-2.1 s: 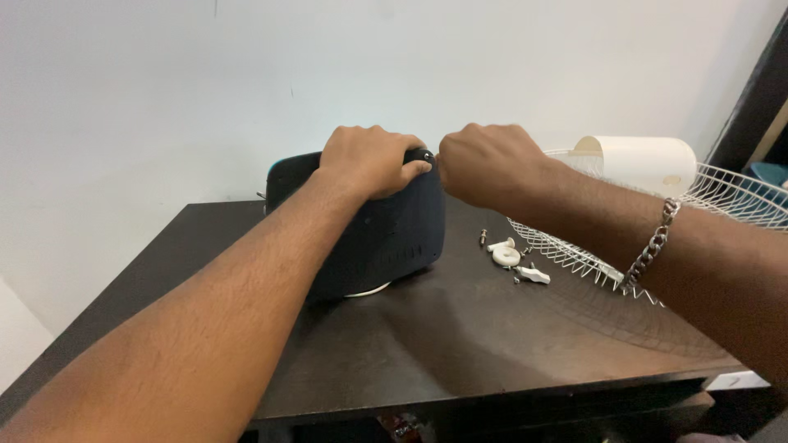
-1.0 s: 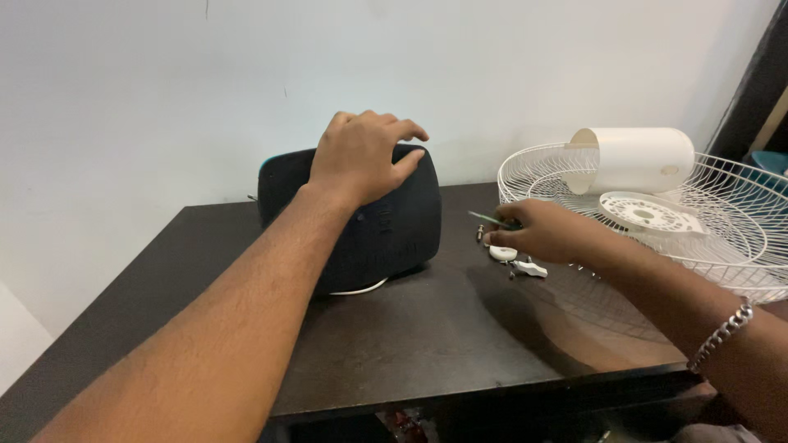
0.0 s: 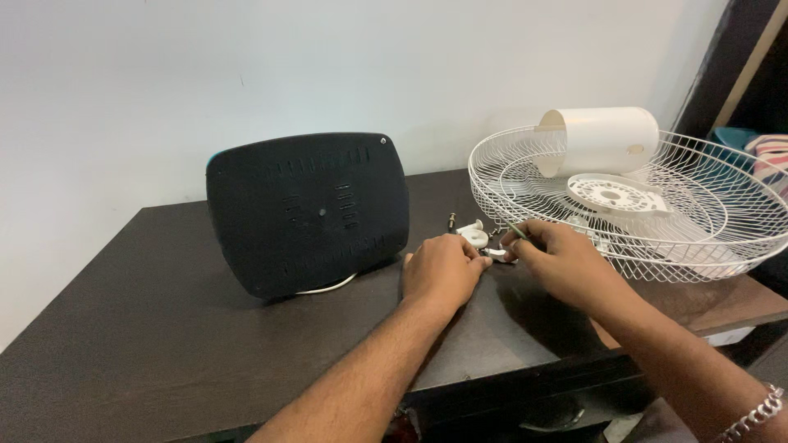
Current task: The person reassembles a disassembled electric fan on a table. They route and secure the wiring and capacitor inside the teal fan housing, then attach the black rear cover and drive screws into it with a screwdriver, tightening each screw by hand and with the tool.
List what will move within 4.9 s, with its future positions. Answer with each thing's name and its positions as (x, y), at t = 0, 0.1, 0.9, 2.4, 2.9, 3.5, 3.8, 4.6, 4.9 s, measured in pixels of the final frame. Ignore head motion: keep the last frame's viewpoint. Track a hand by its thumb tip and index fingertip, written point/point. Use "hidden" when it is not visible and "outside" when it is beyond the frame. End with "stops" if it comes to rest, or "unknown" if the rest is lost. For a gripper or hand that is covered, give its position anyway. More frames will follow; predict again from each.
green screwdriver: (524, 236) (521, 237) (491, 250) (459, 250) (429, 255) (423, 240) (390, 202) (274, 155) (264, 152)
small silver screw: hidden hidden (441, 250) (434, 260) (411, 272) hidden hidden hidden hidden
left hand: (489, 262)/(478, 269) (487, 262)/(475, 270) (440, 273)/(422, 244) (434, 267)/(423, 248) (410, 263)/(406, 254) (306, 219)/(306, 225) (243, 189)/(204, 149) (257, 192)/(233, 153) (253, 195)/(236, 157)
right hand: (515, 243)/(504, 242) (512, 246)/(502, 245) (479, 268)/(476, 251) (443, 269)/(435, 262) (415, 274)/(410, 260) (405, 259)/(400, 252) (370, 222)/(368, 222) (255, 175)/(255, 182) (243, 171)/(243, 178)

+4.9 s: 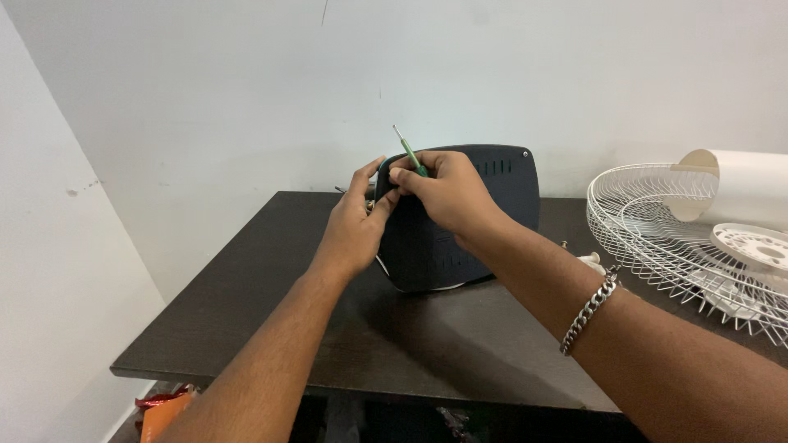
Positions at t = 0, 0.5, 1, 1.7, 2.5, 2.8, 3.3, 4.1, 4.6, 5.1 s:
green screwdriver: (412, 156) (408, 157) (420, 155) (459, 192) (433, 188) (429, 178) (429, 184) (430, 185) (421, 176) (408, 172)
left hand: (393, 194)/(382, 158) (394, 193)/(381, 159) (393, 195)/(380, 151) (400, 178)/(390, 153) (398, 180)/(390, 161) (397, 179)/(393, 171) (396, 178)/(390, 163) (395, 181)/(390, 165) (393, 179)/(393, 173) (391, 179)/(394, 171)
right hand: (393, 172)/(388, 178) (393, 172)/(400, 174) (398, 173)/(411, 173) (437, 198)/(441, 180) (419, 199)/(422, 176) (418, 185)/(435, 181) (409, 187)/(426, 180) (410, 188)/(428, 182) (403, 183)/(423, 159) (411, 184)/(397, 157)

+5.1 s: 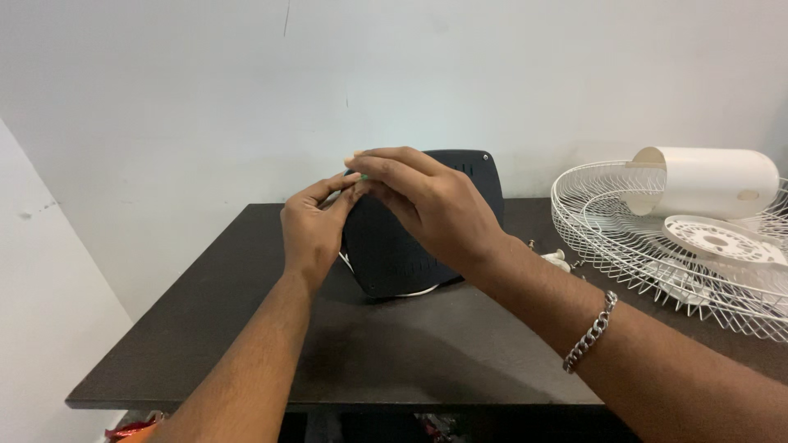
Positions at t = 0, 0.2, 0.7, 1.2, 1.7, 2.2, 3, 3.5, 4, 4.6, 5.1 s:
right hand: (372, 190)/(357, 164) (371, 204)/(343, 168) (380, 201)/(363, 181) (380, 206)/(362, 185) (375, 213)/(356, 182) (385, 204)/(363, 176) (377, 207)/(353, 179) (389, 203)/(363, 174) (377, 217)/(352, 194) (363, 204)/(361, 193) (357, 197)/(367, 187)

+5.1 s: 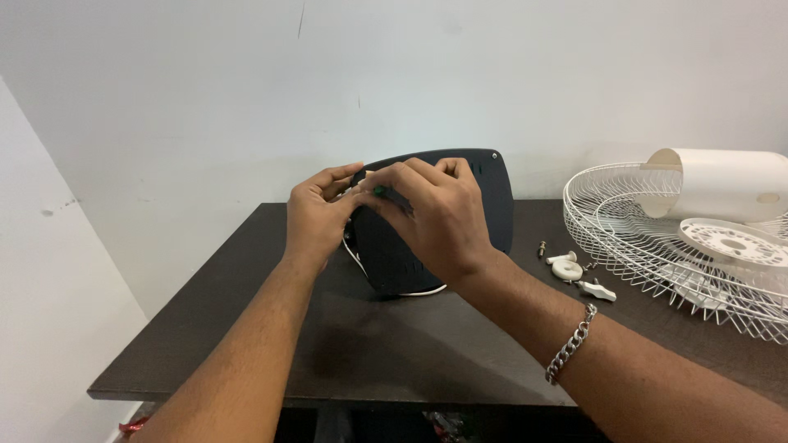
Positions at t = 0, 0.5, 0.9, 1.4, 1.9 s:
green screwdriver: (379, 191) (457, 184) (588, 231) hidden hidden
left hand: (367, 189)/(361, 166) (366, 185)/(354, 166) (503, 255)/(499, 238) (568, 294)/(559, 277) (566, 288)/(560, 273)
right hand: (365, 199)/(374, 189) (472, 138)/(460, 125) (566, 230)/(566, 235) (587, 310)/(604, 307) (583, 308)/(592, 301)

